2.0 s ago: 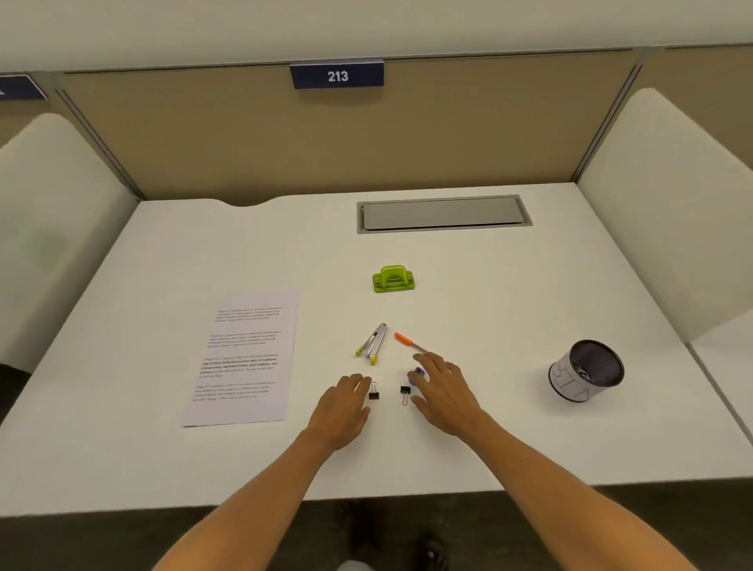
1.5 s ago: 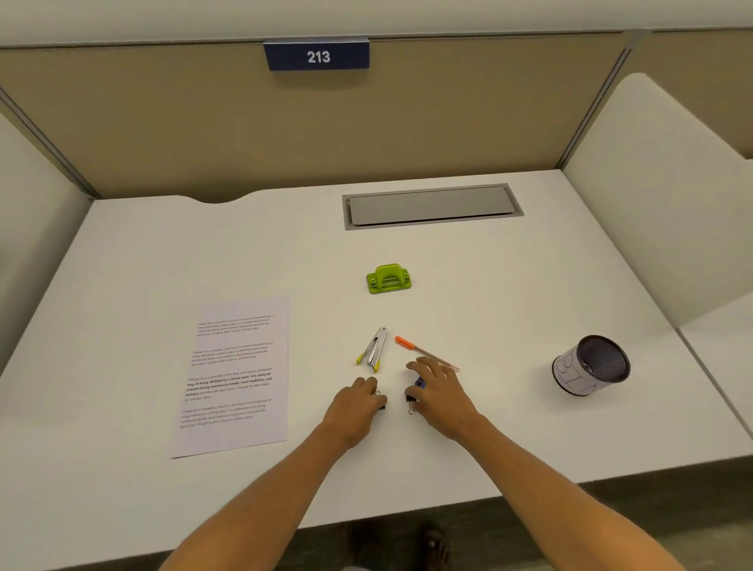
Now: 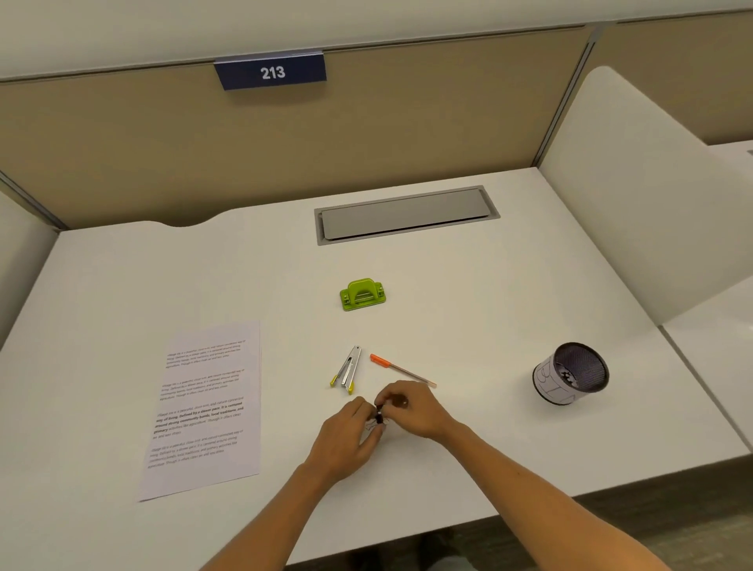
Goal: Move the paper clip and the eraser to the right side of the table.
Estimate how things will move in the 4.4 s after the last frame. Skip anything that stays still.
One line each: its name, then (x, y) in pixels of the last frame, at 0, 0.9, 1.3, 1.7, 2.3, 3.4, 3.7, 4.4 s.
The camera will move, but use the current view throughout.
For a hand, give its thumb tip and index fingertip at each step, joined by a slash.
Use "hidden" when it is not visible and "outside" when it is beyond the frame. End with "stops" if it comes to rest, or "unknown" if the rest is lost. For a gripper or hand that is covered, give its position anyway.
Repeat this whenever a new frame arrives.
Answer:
black binder clip: (379, 418) hidden hidden hidden (519, 273) stops
black binder clip: (380, 407) hidden hidden hidden (531, 275) stops
small blue sharpener: (399, 401) (399, 401) (399, 401) (399, 401) (399, 401) (398, 403) (412, 383) (443, 339)
pen with orange cap: (402, 371) (402, 371) (402, 371) (425, 372) (432, 361) (399, 359) (388, 362) (435, 301)
silver and yellow stapler: (347, 370) (347, 370) (347, 370) (347, 370) (347, 370) (352, 362) (356, 361) (398, 323)
left hand: (382, 423)/(377, 417) (467, 357)/(444, 315) (461, 371)/(450, 317) (404, 394)/(423, 368) (397, 386)/(415, 374) (367, 371)/(342, 355) (361, 368)/(343, 365) (396, 331)/(386, 331)
right hand: (386, 410)/(376, 409) (473, 307)/(473, 303) (534, 275)/(538, 272) (528, 272)/(529, 268) (496, 283)/(495, 279) (398, 392)/(407, 391) (393, 395)/(395, 390) (447, 335)/(444, 327)

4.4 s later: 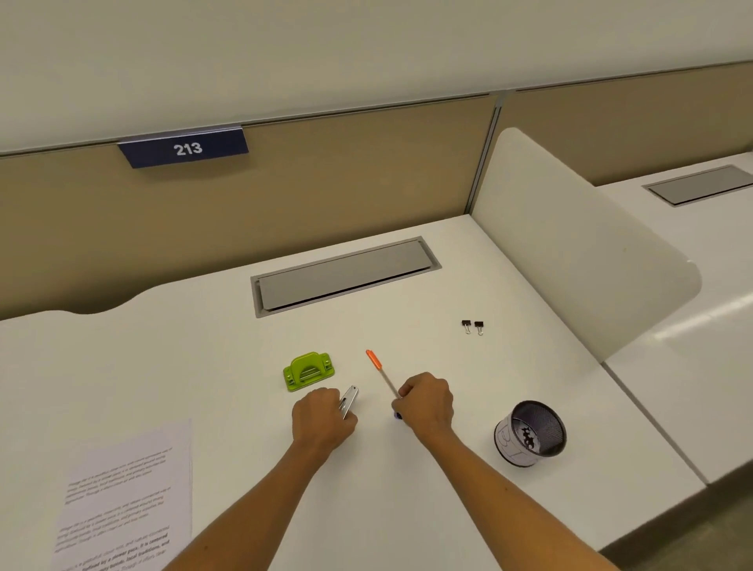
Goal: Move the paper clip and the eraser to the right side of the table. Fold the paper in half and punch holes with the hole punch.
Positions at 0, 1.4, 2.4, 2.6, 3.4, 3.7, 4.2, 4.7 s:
small blue sharpener: (398, 414) (512, 348) stops
pen with orange cap: (384, 374) (495, 316) stops
silver and yellow stapler: (348, 401) (487, 359) (478, 349) stops
printed sheet of paper: (124, 509) (124, 509) (124, 509) (124, 509) (124, 509) (124, 509) (144, 535) (147, 533)
left hand: (346, 413)/(335, 415) (478, 346)/(484, 338) (469, 354)/(455, 313) (455, 358)/(438, 318) (295, 463)/(256, 421) (191, 526)/(152, 485) outside/(81, 546) outside/(99, 556)
right hand: (401, 412)/(397, 402) (507, 339)/(512, 335) (493, 312)/(500, 300) (470, 316)/(476, 300) (317, 404)/(316, 366) (232, 458)/(234, 414) (168, 517)/(175, 491) (163, 523)/(191, 485)

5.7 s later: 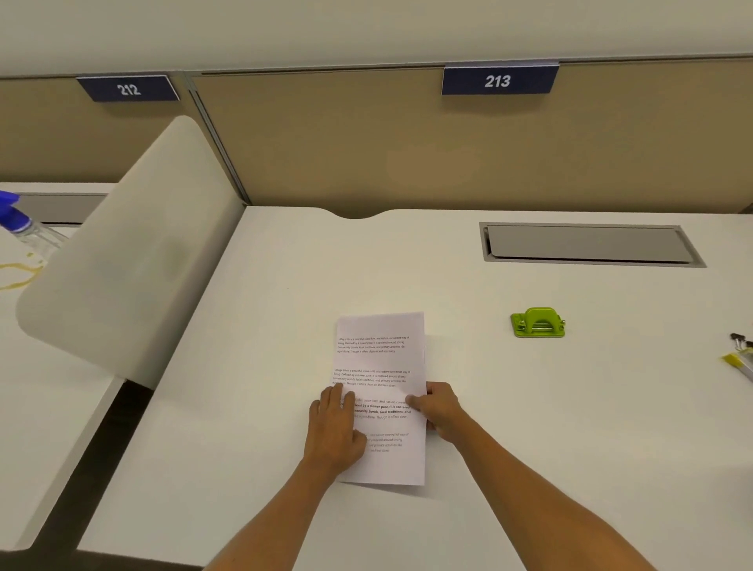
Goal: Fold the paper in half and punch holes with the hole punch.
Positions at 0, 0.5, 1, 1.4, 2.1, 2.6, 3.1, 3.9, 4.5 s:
printed sheet of paper: (380, 396) (408, 386) (524, 395) (541, 408) (509, 397) (509, 399) (508, 400) (508, 403) (500, 407)
green hole punch: (538, 323) (538, 323) (538, 323) (546, 327) (533, 329) (527, 329) (527, 333) stops
left hand: (354, 435)/(349, 401) (344, 342)/(345, 336) (500, 310)/(497, 309) (558, 308)/(552, 295) (567, 299)/(559, 279) (566, 294)/(556, 275) (568, 297)/(557, 279) (572, 300)/(557, 274) (566, 302)/(559, 272)
right hand: (407, 403)/(407, 397) (446, 403)/(446, 396) (567, 425)/(573, 417) (585, 435)/(589, 431) (552, 407)/(554, 404) (542, 400)/(546, 400) (535, 398)/(539, 397) stops

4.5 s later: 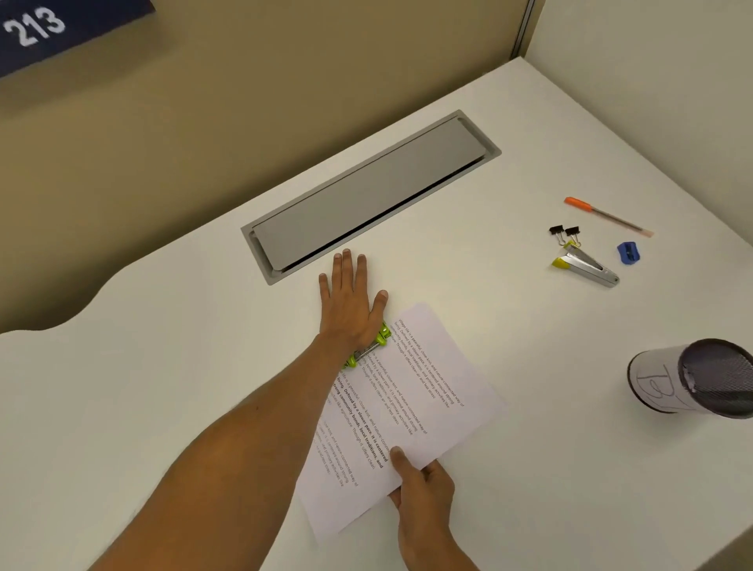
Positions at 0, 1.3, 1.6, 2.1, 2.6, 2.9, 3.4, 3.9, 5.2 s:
printed sheet of paper: (388, 417) (390, 419) (389, 419) (389, 419) (392, 416) (393, 415) (393, 415) (396, 414) (403, 443)
left hand: (381, 291)/(357, 255) (399, 298)/(374, 280) (393, 297)/(375, 280) (386, 296)/(371, 289) (378, 285)/(371, 284) (379, 284)/(367, 272) (380, 283)/(358, 261) (378, 282)/(359, 283) (359, 351)/(335, 314)
right hand: (391, 455)/(397, 445) (389, 457)/(395, 454) (390, 458)/(394, 455) (393, 456)/(399, 454) (398, 456)/(401, 449) (397, 454)/(401, 448) (395, 456)/(400, 449) (397, 453)/(402, 448) (409, 495)/(413, 490)

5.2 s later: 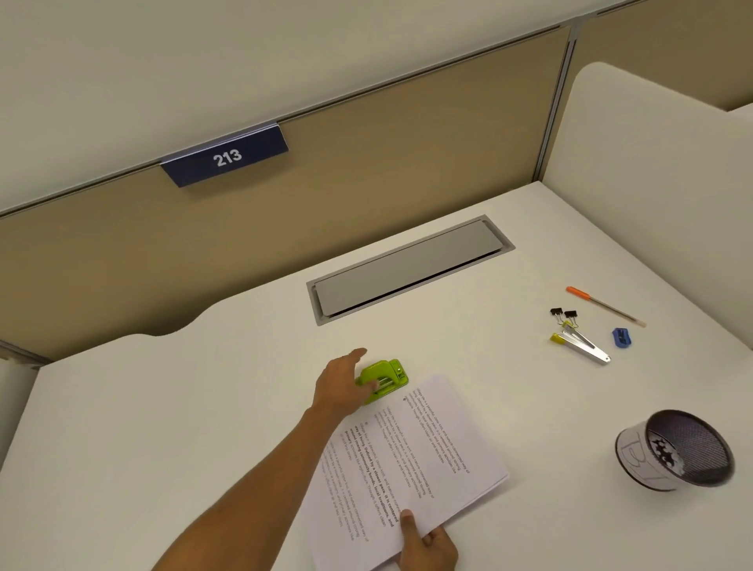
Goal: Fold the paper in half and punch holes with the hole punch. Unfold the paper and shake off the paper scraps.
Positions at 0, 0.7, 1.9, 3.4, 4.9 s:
printed sheet of paper: (400, 472) (346, 506) (309, 535) (295, 510) (280, 522)
left hand: (375, 382)/(362, 351) (286, 559)/(284, 541) (238, 563)/(235, 546) outside outside
right hand: (398, 520)/(402, 518) (357, 552)/(358, 553) (389, 489)/(386, 489) (398, 508)/(382, 513) (396, 527)/(387, 523)

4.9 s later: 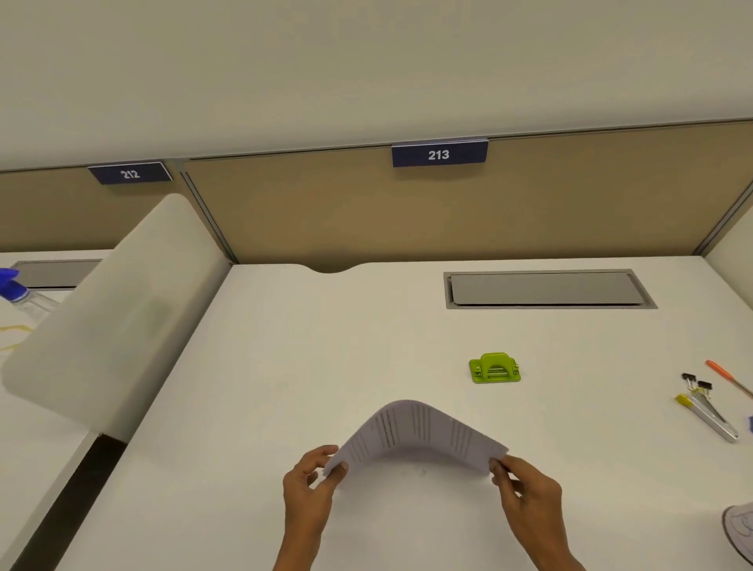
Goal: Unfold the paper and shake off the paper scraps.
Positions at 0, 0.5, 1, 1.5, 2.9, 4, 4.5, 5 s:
printed sheet of paper: (412, 426) (402, 419) (364, 440) (312, 464) (317, 419) stops
left hand: (345, 470)/(343, 465) (328, 448)/(325, 433) (297, 472)/(291, 461) (268, 526)/(263, 515) (261, 462)/(262, 441) (260, 463)/(263, 448) (264, 466)/(261, 454) (273, 486)/(256, 447)
right hand: (497, 474)/(493, 466) (493, 445)/(488, 436) (435, 373)/(429, 377) (382, 390)/(383, 395) (354, 400)/(352, 396) (351, 400)/(355, 398) (349, 405)/(371, 396) (349, 420)/(368, 411)

